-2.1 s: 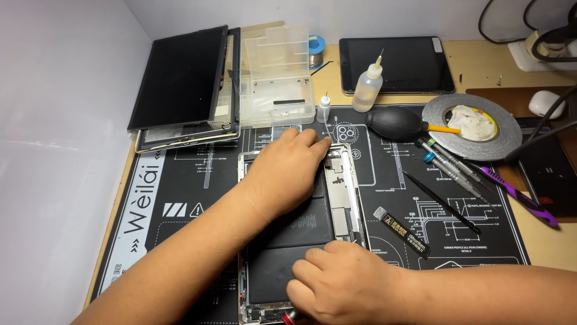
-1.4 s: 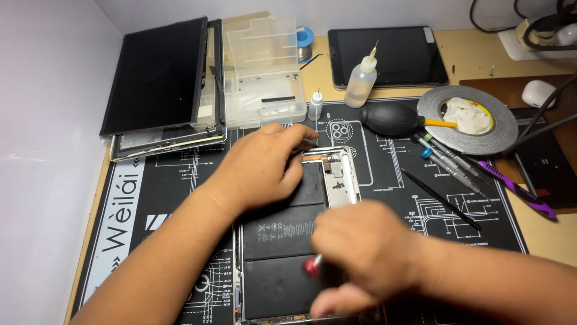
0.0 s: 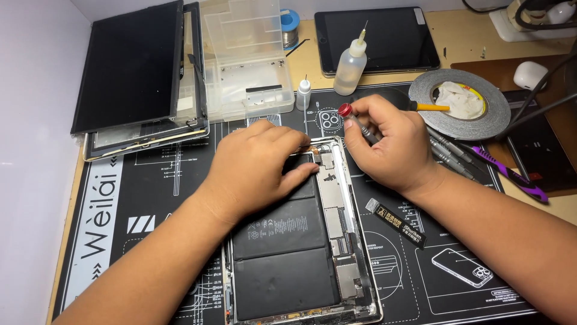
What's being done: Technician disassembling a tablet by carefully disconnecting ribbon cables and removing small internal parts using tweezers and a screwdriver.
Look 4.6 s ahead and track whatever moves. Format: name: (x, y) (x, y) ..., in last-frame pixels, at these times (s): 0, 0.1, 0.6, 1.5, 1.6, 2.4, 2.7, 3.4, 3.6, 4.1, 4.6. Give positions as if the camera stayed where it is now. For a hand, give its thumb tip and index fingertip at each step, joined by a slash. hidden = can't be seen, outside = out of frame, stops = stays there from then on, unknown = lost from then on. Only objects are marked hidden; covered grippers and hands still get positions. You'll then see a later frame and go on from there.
red-capped precision screwdriver: (364, 130) (363, 131) (359, 136) (356, 141) (356, 143) hidden hidden hidden hidden hidden hidden
left hand: (314, 168)/(300, 147) (315, 163)/(291, 152) (310, 150)/(296, 151) (304, 159)/(299, 151) (296, 155)/(296, 151) (269, 140)/(286, 140) (267, 139)/(282, 149) (304, 168)/(288, 155) (306, 172)/(287, 157) (323, 232)/(285, 161) (320, 238)/(290, 163)
right hand: (350, 122)/(350, 116) (349, 121)/(348, 115) (345, 125)/(346, 121) (356, 140)/(358, 133) (356, 141)/(360, 135) (331, 146)/(333, 148) stops

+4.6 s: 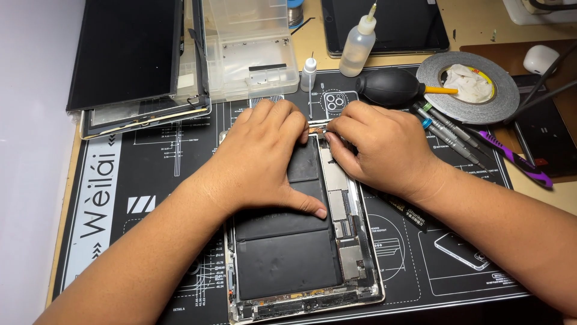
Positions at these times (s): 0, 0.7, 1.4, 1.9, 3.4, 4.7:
flat black pry tool with metal tip: (402, 209) (402, 209) (402, 209) (402, 209) (375, 123) (340, 116)
left hand: (324, 220)/(294, 145) (317, 218)/(296, 144) (316, 217)/(303, 133) (317, 217)/(303, 129) stops
right hand: (333, 131)/(337, 133) (334, 131)/(335, 133) (355, 115)/(336, 116) (343, 131)/(340, 123) (355, 131)/(359, 128) (333, 130)/(329, 118)

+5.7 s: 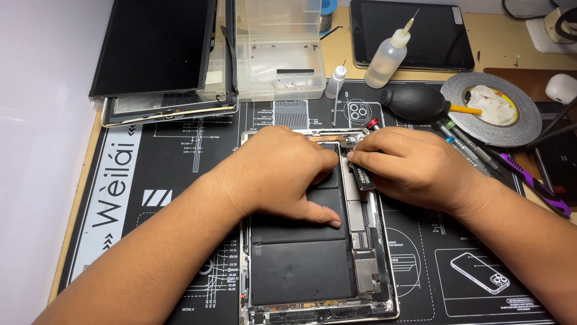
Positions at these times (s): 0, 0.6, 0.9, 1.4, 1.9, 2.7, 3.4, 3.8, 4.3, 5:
flat black pry tool with metal tip: (361, 173) (359, 181) (360, 175) (377, 131) (375, 134) (374, 139) (367, 173) (368, 174) (384, 147) (409, 118)
left hand: (338, 225)/(311, 180) (338, 225)/(308, 180) (338, 225)/(310, 181) (338, 225)/(311, 181) (335, 222)/(330, 187) (337, 223)/(343, 187) (336, 222)/(344, 188) (336, 221)/(343, 187) (337, 221)/(343, 187) (344, 203)/(349, 183)
right hand: (364, 164)/(353, 155) (365, 169)/(352, 161) (364, 174)/(351, 157) (366, 142)/(371, 130) (363, 144)/(365, 134) (362, 149)/(363, 136) (373, 168)/(364, 164) (369, 170)/(366, 165) (366, 149)/(376, 146) (390, 131)/(385, 125)

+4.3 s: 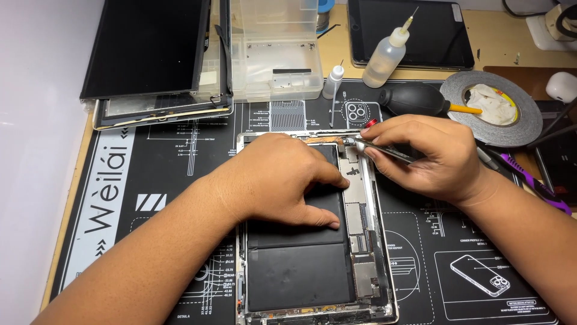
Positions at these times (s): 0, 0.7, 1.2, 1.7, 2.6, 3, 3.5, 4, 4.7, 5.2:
flat black pry tool with metal tip: (383, 151) (404, 127) (398, 129) (390, 136) (402, 104) (422, 176) (410, 180) (406, 184) (408, 179) (413, 171)
left hand: (336, 225)/(341, 190) (343, 206)/(348, 185) (340, 209)/(349, 184) (338, 209)/(352, 186) stops
right hand: (365, 151)/(375, 148) (390, 132)/(384, 127) (386, 132)/(379, 128) (367, 139)/(373, 130) (413, 105)/(386, 95) (399, 123)/(357, 145) (395, 133)/(357, 146) (393, 136)/(357, 144) (394, 133)/(355, 145) (399, 131)/(358, 144)

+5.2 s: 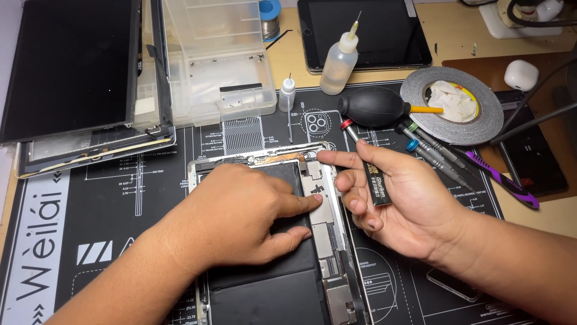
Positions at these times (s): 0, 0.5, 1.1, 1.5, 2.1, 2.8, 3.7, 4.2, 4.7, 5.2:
flat black pry tool with metal tip: (377, 181) (378, 178) (380, 175) (376, 180) (350, 147) (327, 149) (323, 150) (328, 144) (347, 186) (350, 210)
right hand: (358, 142)/(320, 157) (357, 140)/(322, 157) (356, 141)/(322, 159) (361, 140)/(327, 152) (357, 152)/(353, 151) (329, 158)/(327, 142) (327, 158)/(321, 144) (330, 153)/(327, 141) (327, 188)/(359, 187) (336, 208)/(363, 211)

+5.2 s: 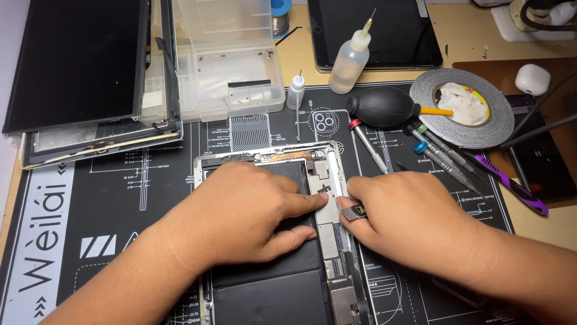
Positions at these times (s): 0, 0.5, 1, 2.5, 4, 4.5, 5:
flat black pry tool with metal tip: (357, 211) (353, 209) (367, 204) (400, 222) (410, 231) stops
opened tablet with exposed battery: (281, 261) (280, 255) (281, 251) (268, 267) (264, 263) stops
left hand: (309, 234)/(323, 204) (285, 158)/(263, 151) (306, 175)/(258, 144) (305, 158)/(242, 131) (307, 163)/(253, 131) (302, 160)/(253, 131) (301, 159)/(255, 130)
right hand: (342, 209)/(369, 212) (342, 217)/(365, 208) (348, 206)/(363, 197) (355, 208)/(366, 210) (366, 214)/(369, 219) (377, 215)/(363, 217) (371, 213)/(372, 221)

